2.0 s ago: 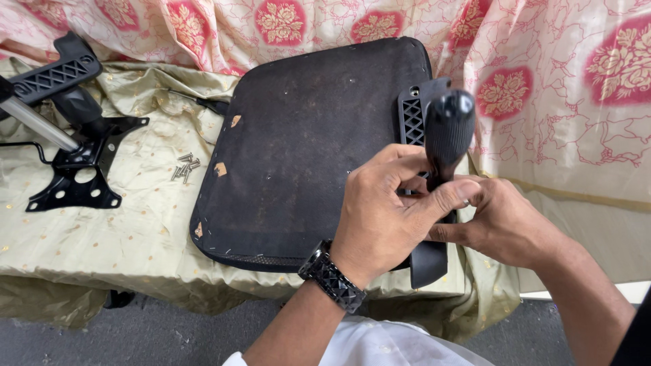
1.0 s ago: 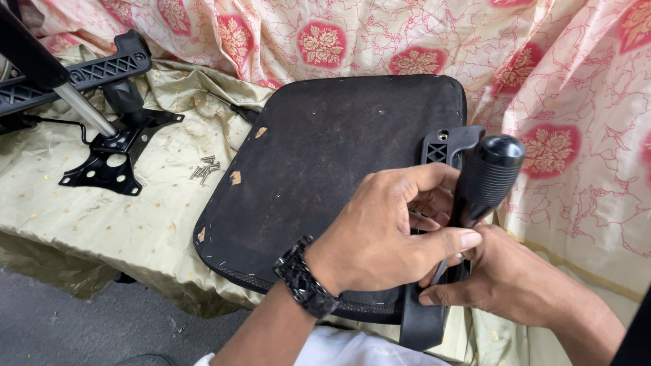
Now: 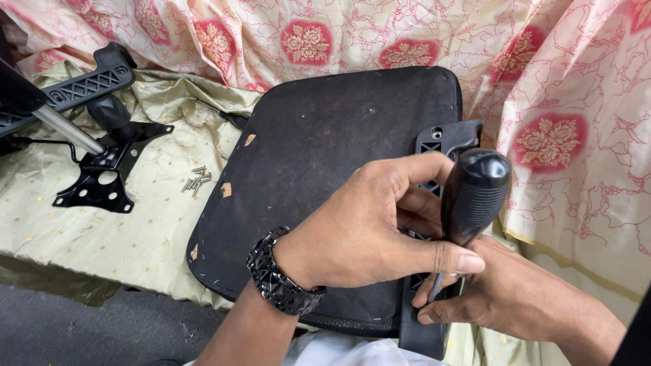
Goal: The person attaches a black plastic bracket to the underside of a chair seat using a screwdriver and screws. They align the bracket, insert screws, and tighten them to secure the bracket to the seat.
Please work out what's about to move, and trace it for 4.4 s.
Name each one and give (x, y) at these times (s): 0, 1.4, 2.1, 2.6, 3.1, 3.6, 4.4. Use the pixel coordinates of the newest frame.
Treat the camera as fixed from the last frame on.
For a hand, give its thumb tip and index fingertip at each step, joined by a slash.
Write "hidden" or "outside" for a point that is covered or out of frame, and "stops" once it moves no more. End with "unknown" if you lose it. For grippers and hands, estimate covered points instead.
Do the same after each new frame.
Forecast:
black-handled screwdriver: (470, 208) (440, 199) (474, 207) (443, 212) (451, 241) (455, 251) (468, 241)
left hand: (472, 266)/(471, 213) (471, 256)/(457, 173) (478, 259)/(473, 208) (463, 259)/(456, 195) (487, 297)/(456, 257) (456, 299)/(473, 221) (486, 296)/(471, 259)
right hand: (424, 317)/(401, 241) (416, 316)/(419, 274) (418, 318)/(428, 300) (428, 318)/(432, 301) (419, 315)/(417, 277) (418, 314)/(425, 294) (428, 304)/(429, 285)

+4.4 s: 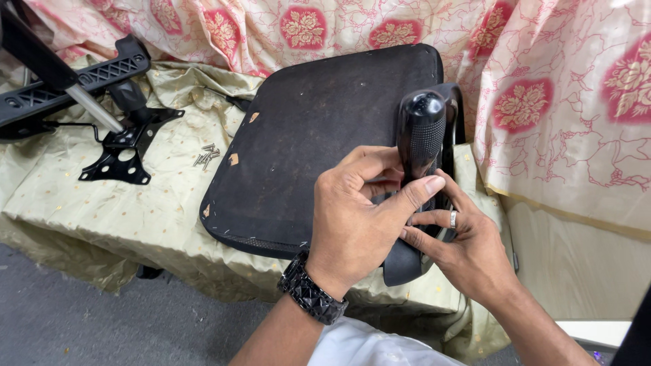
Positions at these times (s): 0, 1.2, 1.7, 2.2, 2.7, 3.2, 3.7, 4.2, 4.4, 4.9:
black-handled screwdriver: (420, 145) (389, 138) (395, 121) (417, 122) (415, 127) (419, 134) (424, 149) (423, 135) (413, 134) (410, 152)
left hand: (434, 184)/(425, 163) (411, 169)/(373, 71) (417, 144)/(378, 64) (440, 180)/(401, 86) (408, 169)/(400, 118) (421, 171)/(412, 121) (442, 198)/(430, 131) (419, 177)/(412, 104) (417, 169)/(418, 114) (447, 190)/(422, 161)
right hand: (406, 235)/(408, 222) (411, 244)/(414, 226) (409, 245)/(411, 229) (410, 245)/(417, 228) (410, 246)/(413, 224) (413, 246)/(416, 221) (413, 241)/(416, 223) (415, 239)/(417, 221) (417, 237)/(417, 221) (418, 231)/(422, 222)

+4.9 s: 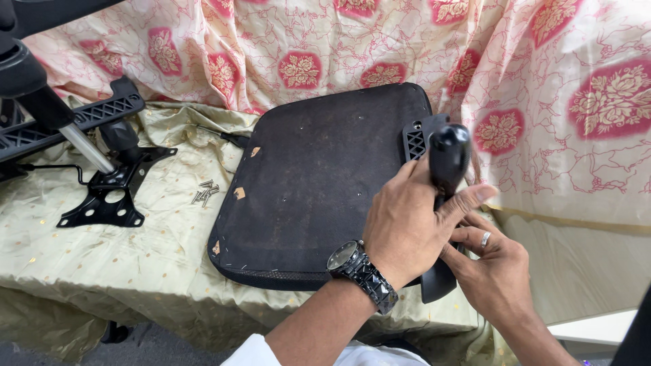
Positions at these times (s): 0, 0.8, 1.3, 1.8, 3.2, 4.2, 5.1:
black-handled screwdriver: (449, 166) (466, 145) (473, 152) (453, 156) (480, 144) (458, 151) (461, 152)
left hand: (493, 194)/(456, 174) (481, 179)/(457, 154) (480, 184)/(463, 158) (478, 187)/(458, 184) (489, 192)/(468, 145) (467, 184)/(452, 128) (482, 193)/(448, 124)
right hand: (440, 243)/(441, 235) (440, 246)/(442, 236) (441, 246)/(437, 232) (440, 244)/(439, 222) (442, 242)/(442, 236) (442, 252)/(439, 232) (436, 251)/(440, 243)

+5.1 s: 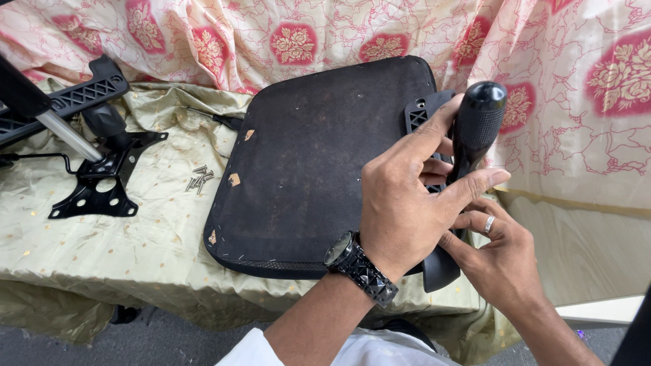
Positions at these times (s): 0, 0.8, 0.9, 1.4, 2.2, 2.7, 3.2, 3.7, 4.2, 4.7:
black-handled screwdriver: (474, 132) (487, 135) (480, 137) (461, 136) (439, 129) (450, 127) (463, 125) (478, 125) (478, 137) (467, 130)
left hand: (496, 177)/(459, 101) (518, 172)/(470, 87) (508, 174)/(461, 85) (503, 157)/(474, 86) (484, 127)/(445, 88) (490, 126)/(456, 87) (507, 140)/(477, 85) (501, 145)/(495, 86) (515, 154)/(493, 91) (508, 138)/(485, 83)

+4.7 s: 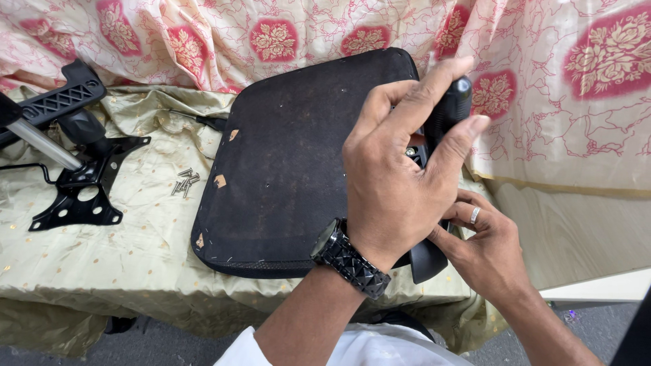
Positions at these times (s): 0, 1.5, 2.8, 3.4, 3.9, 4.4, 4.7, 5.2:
black-handled screwdriver: (448, 117) (441, 98) (426, 122) (444, 107) (448, 100) (458, 110) (445, 104) (434, 105)
left hand: (488, 123)/(463, 68) (474, 96)/(465, 55) (472, 121)/(442, 84) (471, 108)/(468, 69) (462, 102)/(472, 49) (482, 122)/(482, 62) (473, 114)/(470, 57) (470, 103)/(459, 65)

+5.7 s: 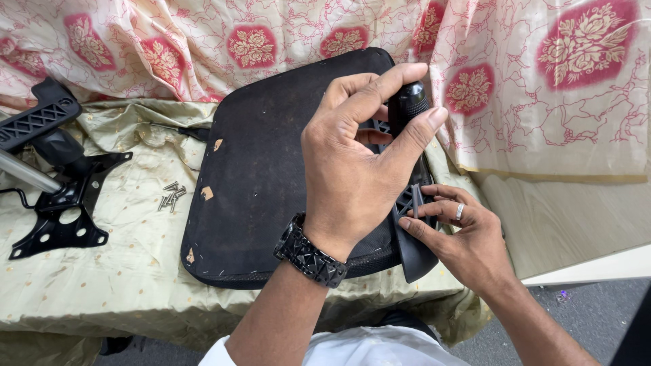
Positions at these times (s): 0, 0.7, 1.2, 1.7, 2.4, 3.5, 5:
black-handled screwdriver: (407, 112) (412, 110) (424, 114) (420, 109) (413, 120) (409, 114) (439, 103)
left hand: (440, 116)/(421, 75) (425, 120)/(428, 58) (448, 123)/(444, 67) (449, 115)/(443, 71) (450, 137)/(426, 77) (427, 121)/(412, 64) (463, 99)/(449, 54)
right hand: (407, 227)/(413, 218) (412, 230)/(411, 219) (429, 235)/(418, 208) (411, 228)/(415, 207) (408, 218)/(413, 210) (413, 223)/(410, 206) (408, 228)/(408, 214)

